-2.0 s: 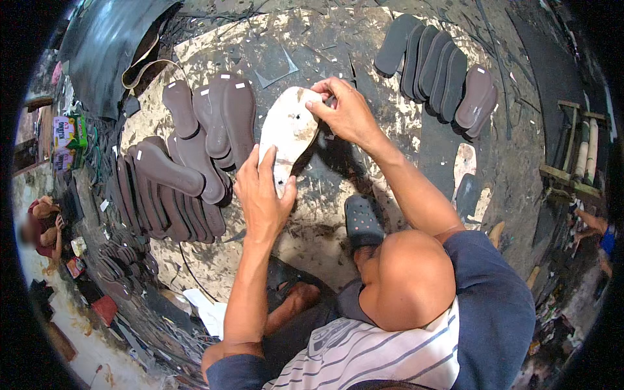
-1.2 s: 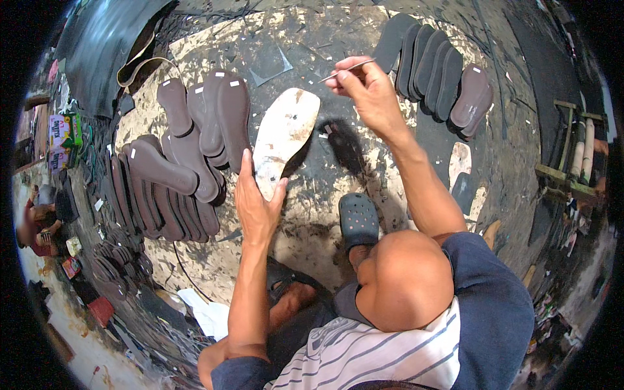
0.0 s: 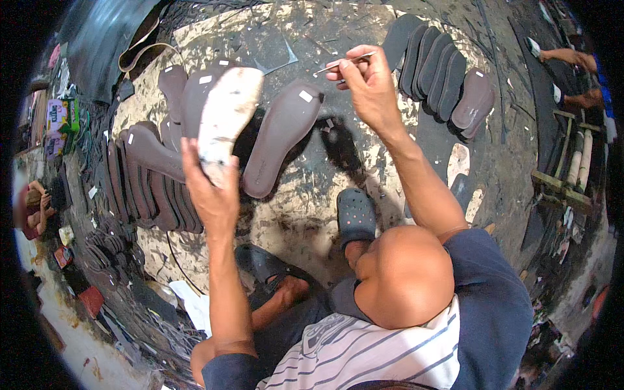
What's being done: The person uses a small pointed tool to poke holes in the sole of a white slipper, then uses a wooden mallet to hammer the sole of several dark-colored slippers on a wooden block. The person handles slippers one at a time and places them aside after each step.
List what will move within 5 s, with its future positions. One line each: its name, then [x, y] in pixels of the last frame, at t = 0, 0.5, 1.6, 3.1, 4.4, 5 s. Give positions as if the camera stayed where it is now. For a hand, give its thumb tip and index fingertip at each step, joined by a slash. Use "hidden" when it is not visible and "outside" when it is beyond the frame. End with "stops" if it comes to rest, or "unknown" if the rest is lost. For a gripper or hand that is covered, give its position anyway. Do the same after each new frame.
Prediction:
white sole-shaped template: [226, 119] [285, 127] [210, 119] [252, 121] [287, 117] [224, 116]
small pointed metal tool: [341, 64] [332, 70] [334, 64] [293, 98] [260, 142] [335, 68]
brown slipper sole: [196, 107] [209, 117] hidden hidden hidden hidden
brown slipper sole: [282, 135] hidden [195, 99] [205, 122] [205, 122] hidden
left hand: [231, 159]/[185, 139] [280, 168]/[246, 138] [219, 158]/[181, 140] [252, 165]/[221, 137] [283, 165]/[243, 135] [227, 150]/[189, 130]
right hand: [344, 61]/[348, 55] [329, 71]/[331, 67] [329, 66]/[331, 61] [291, 100]/[291, 95] [262, 143]/[263, 136] [334, 67]/[336, 62]

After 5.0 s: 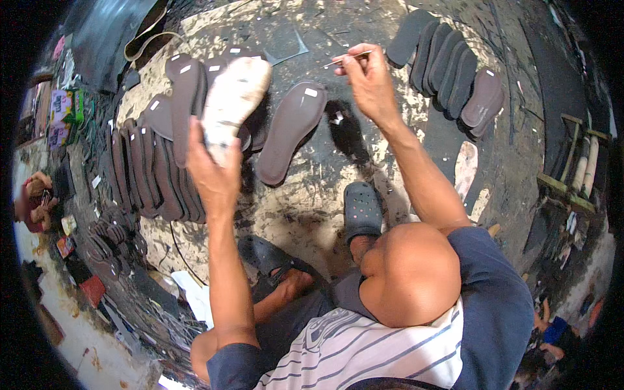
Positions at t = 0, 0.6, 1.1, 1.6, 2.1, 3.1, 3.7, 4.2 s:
white sole-shaped template: [232, 105] [267, 107] [292, 110] [205, 104] [295, 120] [247, 107] [295, 120] [289, 122]
small pointed metal tool: [346, 59] [315, 91] [277, 136] [339, 64] [335, 71] [317, 84] [332, 75] [307, 93]
right hand: [345, 58]/[348, 54] [315, 89]/[320, 83] [275, 129]/[278, 121] [335, 64]/[338, 61] [332, 71]/[335, 66] [316, 83]/[318, 78] [329, 73]/[331, 71] [304, 93]/[305, 88]

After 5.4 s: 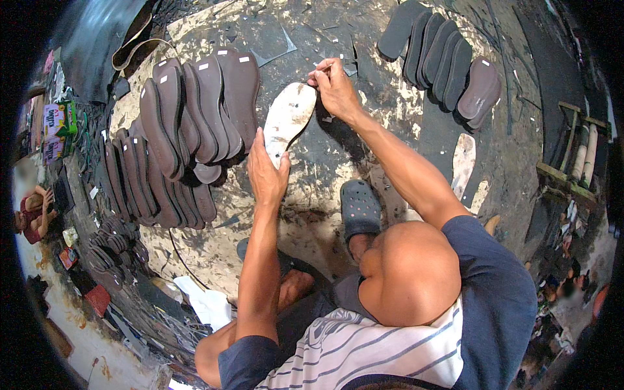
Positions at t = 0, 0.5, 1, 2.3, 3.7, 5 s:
white sole-shaped template: [288, 121] [287, 120] [283, 118] [315, 126] [184, 65] [276, 104]
small pointed metal tool: [319, 73] [306, 91] [277, 140] [353, 89] [371, 58] hidden
left hand: [284, 154]/[257, 129] [288, 152]/[258, 128] [284, 156]/[252, 133] [305, 160]/[288, 132] [176, 114]/[169, 104] [443, 80]/[428, 29]
right hand: [318, 71]/[319, 68] [305, 92]/[307, 86] [277, 136]/[277, 129] [353, 87]/[354, 84] [377, 78]/[367, 76] [451, 90]/[468, 90]

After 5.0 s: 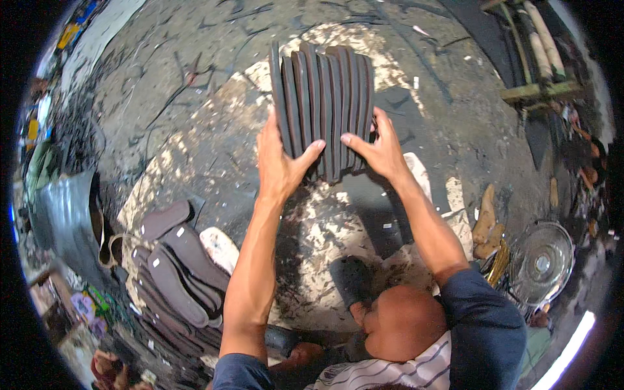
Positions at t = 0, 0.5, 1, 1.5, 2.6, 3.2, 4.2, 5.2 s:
white sole-shaped template: [222, 252] [222, 252] [222, 252] [224, 252] [261, 251] [261, 245] [252, 249] [259, 246]
small pointed metal tool: hidden hidden hidden hidden hidden hidden [247, 261] [271, 173]
stack of dark slipper soles: [324, 107] [258, 185] [254, 217] [269, 237] hidden hidden hidden hidden
brown slipper sole: hidden hidden [252, 210] [265, 232] [257, 187] hidden hidden [208, 247]
left hand: [324, 145]/[275, 100] [268, 227]/[219, 212] [264, 262]/[235, 239] [235, 258]/[212, 254] [279, 288]/[257, 270] [280, 276]/[237, 261] [275, 275]/[216, 267] [277, 273]/[239, 259]
right hand: [346, 135]/[370, 109] [282, 209]/[298, 160] [280, 238]/[277, 224] [276, 201]/[282, 175] [276, 211]/[277, 197] [282, 181]/[273, 176] [248, 258]/[245, 249] [268, 176]/[269, 168]

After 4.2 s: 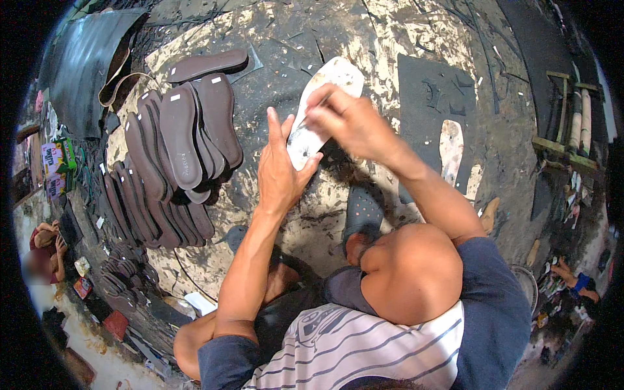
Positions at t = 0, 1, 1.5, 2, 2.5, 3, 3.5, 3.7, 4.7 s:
white sole-shaped template: [320, 107] [330, 110] [329, 108] [326, 104] [332, 111] [327, 107] [324, 103] [280, 93] [326, 107]
small pointed metal tool: [308, 115] [369, 59] [345, 81] [314, 140] [380, 57] [344, 81] [311, 137] [356, 87] [341, 84]
left hand: [314, 156]/[266, 109] [315, 155]/[293, 116] [318, 153]/[288, 110] [315, 152]/[281, 108] [313, 154]/[292, 113] [314, 152]/[289, 110] [313, 150]/[281, 109] [278, 138]/[248, 102] [316, 149]/[288, 109]
right hand: [316, 109]/[312, 104] [367, 58]/[368, 55] [352, 75]/[353, 68] [318, 140]/[317, 134] [379, 56]/[380, 52] [350, 78]/[349, 73] [318, 133]/[318, 128] [355, 92]/[354, 87] [347, 81]/[350, 77]

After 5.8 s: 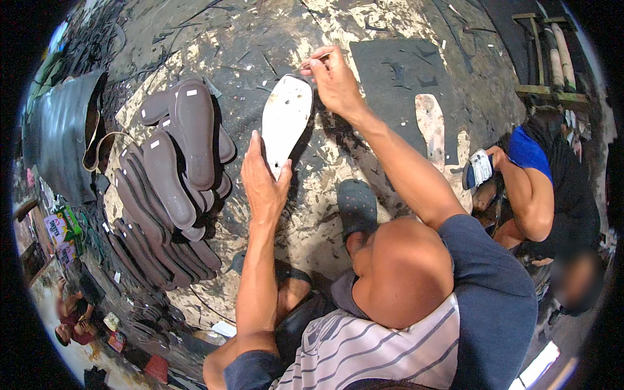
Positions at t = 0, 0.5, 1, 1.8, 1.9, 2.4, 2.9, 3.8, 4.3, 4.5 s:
white sole-shaped template: [286, 123] [285, 122] [286, 116] [284, 126] [283, 125] [282, 120] [273, 128] [280, 122] [188, 131] [191, 131]
small pointed metal tool: [313, 61] [295, 90] [280, 151] [298, 94] [293, 95] [278, 153] [305, 73] [267, 145] [320, 76] [313, 88]
brown slipper sole: hidden hidden hidden hidden hidden hidden [298, 118] [254, 140] [229, 153] [233, 138]
left hand: [285, 162]/[252, 132] [288, 160]/[251, 129] [285, 160]/[256, 129] [286, 161]/[258, 133] [286, 160]/[256, 132] [284, 161]/[249, 132] [274, 166]/[241, 137] [285, 166]/[242, 138] [208, 163]/[167, 151] [222, 156]/[181, 150]
right hand: [311, 61]/[312, 57] [299, 80]/[299, 76] [284, 150]/[284, 143] [301, 86]/[303, 80] [296, 88]/[297, 82] [282, 150]/[281, 146] [311, 68]/[310, 65] [271, 135]/[271, 132] [325, 73]/[324, 69] [314, 85]/[313, 79]

